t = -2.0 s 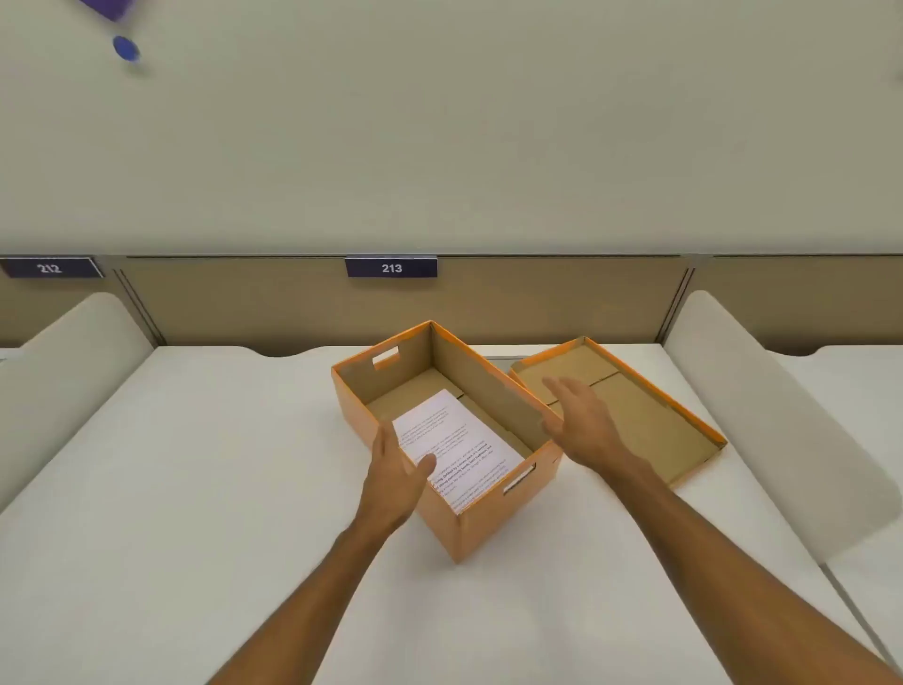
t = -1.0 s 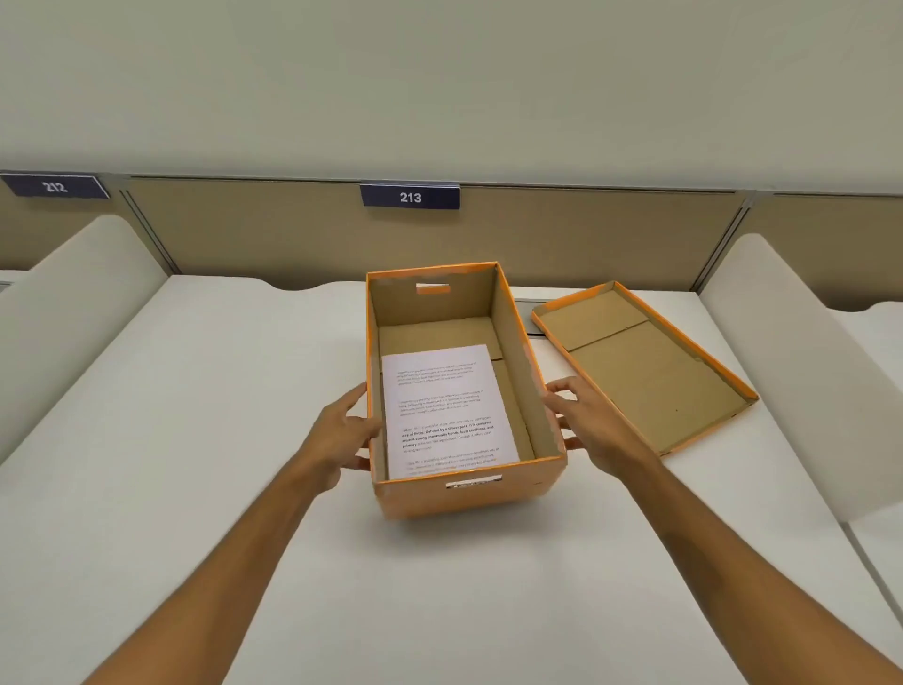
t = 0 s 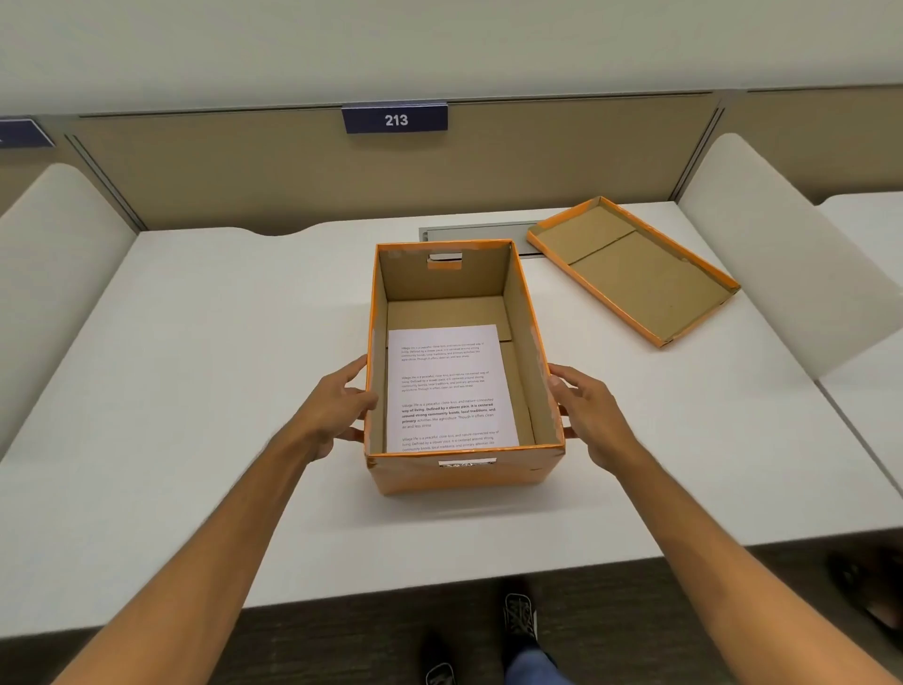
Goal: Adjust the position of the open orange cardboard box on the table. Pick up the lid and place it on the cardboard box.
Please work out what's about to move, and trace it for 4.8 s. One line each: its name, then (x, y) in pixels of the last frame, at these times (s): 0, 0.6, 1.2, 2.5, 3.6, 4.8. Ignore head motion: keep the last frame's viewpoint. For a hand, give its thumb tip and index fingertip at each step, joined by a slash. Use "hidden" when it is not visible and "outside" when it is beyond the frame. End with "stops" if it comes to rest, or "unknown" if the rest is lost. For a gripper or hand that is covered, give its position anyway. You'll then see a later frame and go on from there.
orange box lid: (632, 268) (632, 268) (632, 268) (634, 196) (572, 200) (462, 329)
left hand: (379, 397)/(372, 353) (419, 353)/(404, 317) (636, 292)/(629, 270) (647, 289)/(638, 283) (538, 257)/(513, 247) (385, 374)/(367, 363)
right hand: (550, 371)/(538, 361) (586, 352)/(584, 337) (689, 311)/(681, 300) (705, 229)/(706, 232) (703, 207)/(689, 226) (542, 368)/(551, 358)

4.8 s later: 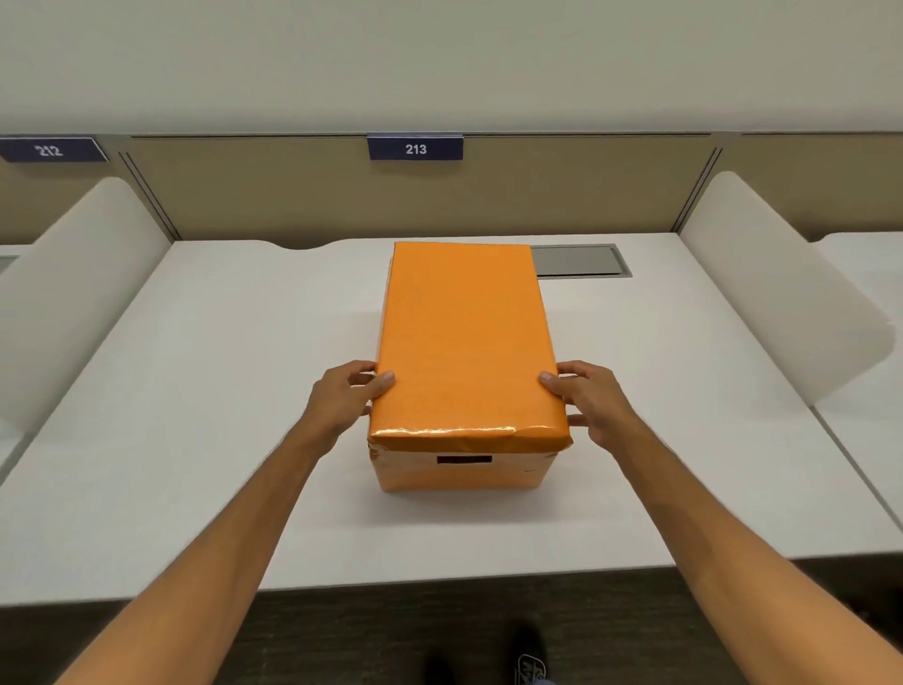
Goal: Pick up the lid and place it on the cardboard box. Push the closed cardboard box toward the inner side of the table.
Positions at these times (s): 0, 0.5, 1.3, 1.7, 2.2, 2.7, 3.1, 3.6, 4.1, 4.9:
orange cardboard box: (464, 403) (464, 403) (464, 403) (464, 403) (464, 403) (464, 403) (464, 403) (464, 403) (462, 388) (406, 357)
orange box lid: (467, 339) (462, 347) (460, 343) (460, 344) (462, 345) (461, 347) (461, 338) (459, 336) (459, 340) (403, 311)
left hand: (393, 371)/(377, 362) (389, 388)/(375, 377) (390, 338)/(371, 327) (389, 288)/(381, 297) (391, 270)/(393, 286) (394, 272)/(388, 283) (395, 305)/(382, 297) (391, 345)/(375, 334) (390, 350)/(380, 338) (342, 324)/(317, 314)
right hand: (539, 373)/(548, 366) (536, 384)/(544, 375) (536, 341)/(552, 329) (527, 284)/(537, 281) (518, 263)/(513, 274) (516, 268)/(514, 280) (518, 301)/(530, 294) (531, 344)/(542, 329) (530, 343)/(547, 332) (475, 312)/(480, 303)

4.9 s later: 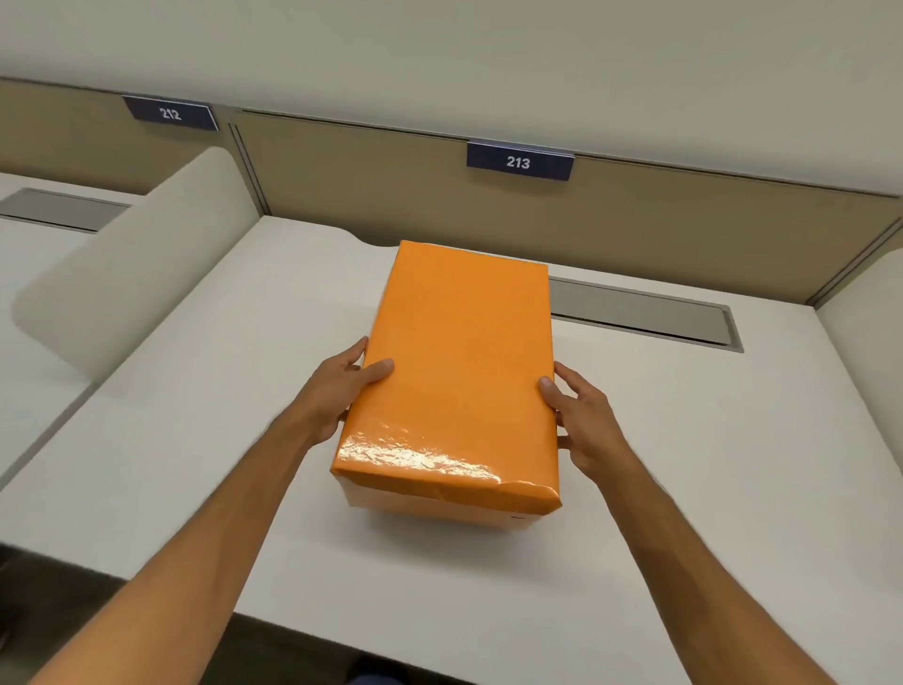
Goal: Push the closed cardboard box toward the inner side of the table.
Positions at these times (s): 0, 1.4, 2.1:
orange cardboard box: (454, 403) (275, 283) (271, 280)
orange box lid: (460, 364) (258, 234) (254, 231)
left hand: (391, 359)/(369, 337) (203, 225)/(206, 218) (202, 222)/(198, 216)
right hand: (543, 377)/(552, 362) (309, 241)/(336, 239) (303, 229)/(330, 234)

